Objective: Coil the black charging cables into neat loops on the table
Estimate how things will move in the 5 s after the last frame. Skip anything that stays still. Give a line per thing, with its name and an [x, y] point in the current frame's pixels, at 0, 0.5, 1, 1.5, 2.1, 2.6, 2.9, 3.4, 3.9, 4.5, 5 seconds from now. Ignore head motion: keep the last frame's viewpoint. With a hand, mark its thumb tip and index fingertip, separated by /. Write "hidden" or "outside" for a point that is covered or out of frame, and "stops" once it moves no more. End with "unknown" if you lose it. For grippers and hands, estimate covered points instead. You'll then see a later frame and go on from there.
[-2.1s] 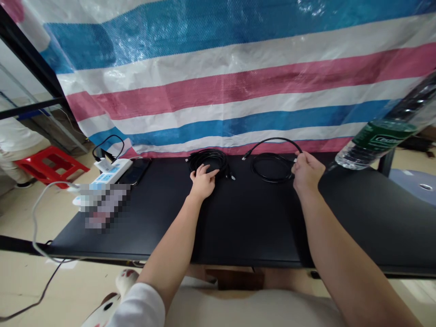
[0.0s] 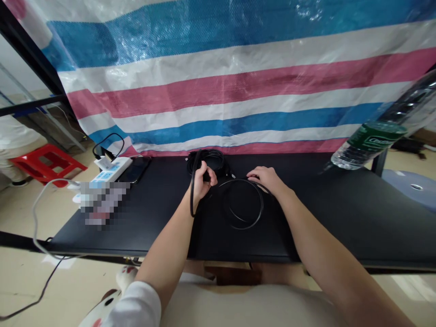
black charging cable: [235, 200] [249, 149] [251, 159] [242, 165] [244, 164] [260, 158] [254, 162] [239, 165] [206, 156] [208, 161] [208, 161]
left hand: [204, 155]/[209, 177] [157, 159]/[165, 167] [159, 156]/[166, 163] [189, 155]/[192, 164] [205, 162]/[206, 169] [212, 163]/[211, 175] [217, 162]/[215, 171] [224, 166]/[224, 177] [195, 164]/[190, 161] [204, 183]/[199, 171] [200, 184]/[204, 175]

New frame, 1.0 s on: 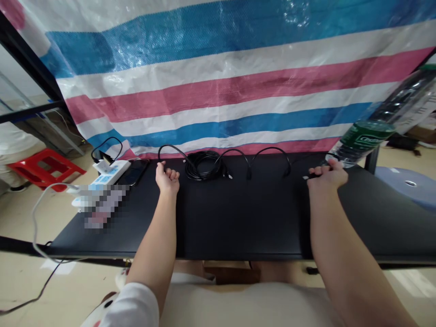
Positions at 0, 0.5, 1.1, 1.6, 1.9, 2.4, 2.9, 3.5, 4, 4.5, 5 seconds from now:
black charging cable: [247, 160] [238, 166] [239, 165] [255, 158] [249, 162] [234, 166] [204, 158] [206, 163] stops
left hand: [156, 159]/[163, 165] [185, 157]/[189, 166] [202, 164]/[202, 171] [208, 164]/[207, 176] [213, 164]/[212, 172] [220, 167]/[220, 178] [192, 165]/[187, 163] [201, 184]/[196, 173] [198, 186]/[201, 176] [197, 186]/[202, 173] [207, 178]/[200, 170]
right hand: [331, 157]/[330, 162] [261, 167]/[259, 169] [247, 165]/[261, 168] [253, 163]/[268, 165] [255, 155]/[264, 167] [246, 156]/[249, 172] [211, 148]/[213, 156] [233, 169]/[235, 160] [249, 189]/[257, 181] stops

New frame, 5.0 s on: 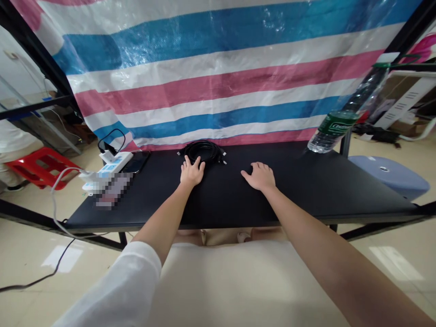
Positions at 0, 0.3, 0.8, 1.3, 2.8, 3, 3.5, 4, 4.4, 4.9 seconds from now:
black charging cable: [203, 152] [203, 152] [203, 152] [203, 152] [203, 152] [242, 154] [235, 148] [229, 154] stops
left hand: [203, 163]/[198, 157] [203, 164]/[199, 160] [205, 167]/[198, 159] [206, 168]/[194, 156] [200, 168]/[197, 160] [202, 171]/[198, 164] [210, 171]/[197, 155] [185, 157]/[185, 167] [175, 164]/[180, 164] [181, 161]/[184, 163]
right hand: [241, 170]/[247, 166] [240, 170]/[248, 164] [240, 169]/[248, 164] [241, 170]/[249, 164] [256, 154]/[262, 157] [250, 153]/[256, 156] [243, 149]/[241, 151] [264, 155]/[263, 152] [265, 158]/[267, 151] [269, 146]/[272, 147]

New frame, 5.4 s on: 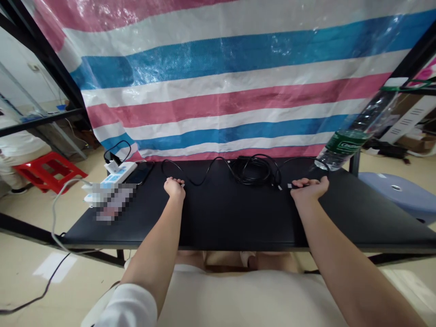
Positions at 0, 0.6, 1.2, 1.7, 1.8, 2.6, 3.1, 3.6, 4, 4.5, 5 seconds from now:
black charging cable: [235, 168] [232, 165] [215, 177] [212, 171] [212, 178] [211, 180] [213, 180] [206, 177] [204, 167] stops
left hand: [173, 175]/[171, 178] [181, 175]/[183, 177] [191, 174]/[194, 179] [195, 175]/[197, 181] [198, 177]/[199, 184] [205, 177]/[202, 183] [203, 180]/[200, 172] [214, 195]/[217, 197] [206, 183]/[212, 182] [202, 177]/[206, 173] [210, 179]/[198, 169]

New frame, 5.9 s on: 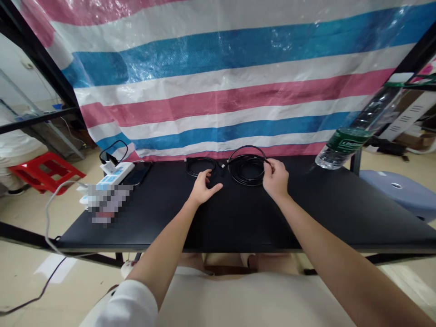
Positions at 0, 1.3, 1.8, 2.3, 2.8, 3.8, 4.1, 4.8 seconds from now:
black charging cable: [247, 164] [234, 165] [237, 158] [238, 167] [222, 168] [230, 164] [224, 170] [211, 180]
left hand: [220, 185]/[212, 173] [189, 162]/[190, 181] [143, 161]/[154, 176] [152, 169]/[165, 179] [179, 165]/[185, 184] [197, 171]/[202, 189] [206, 172]/[205, 192] [209, 181]/[204, 177]
right hand: [263, 163]/[259, 163] [270, 170]/[274, 167] [332, 160]/[331, 169] unknown

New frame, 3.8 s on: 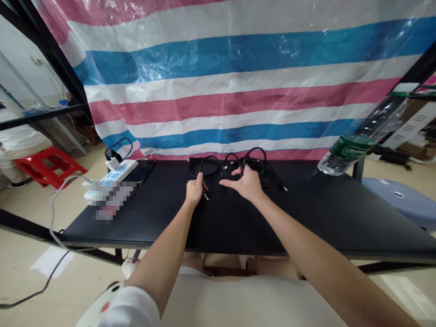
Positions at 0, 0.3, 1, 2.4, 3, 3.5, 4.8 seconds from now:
black charging cable: [235, 165] [228, 171] [215, 180] [203, 166] stops
left hand: [201, 171]/[205, 188] [211, 172]/[208, 191] [212, 181]/[207, 177] [201, 177]/[203, 174] [204, 181]/[202, 173] [207, 176]/[196, 169] [223, 189]/[215, 175]
right hand: [225, 176]/[238, 175] [231, 163]/[237, 166] [218, 177]/[228, 183] [214, 167]/[211, 166] [231, 180]/[229, 175] [259, 175]/[263, 174] [260, 176]/[260, 174]

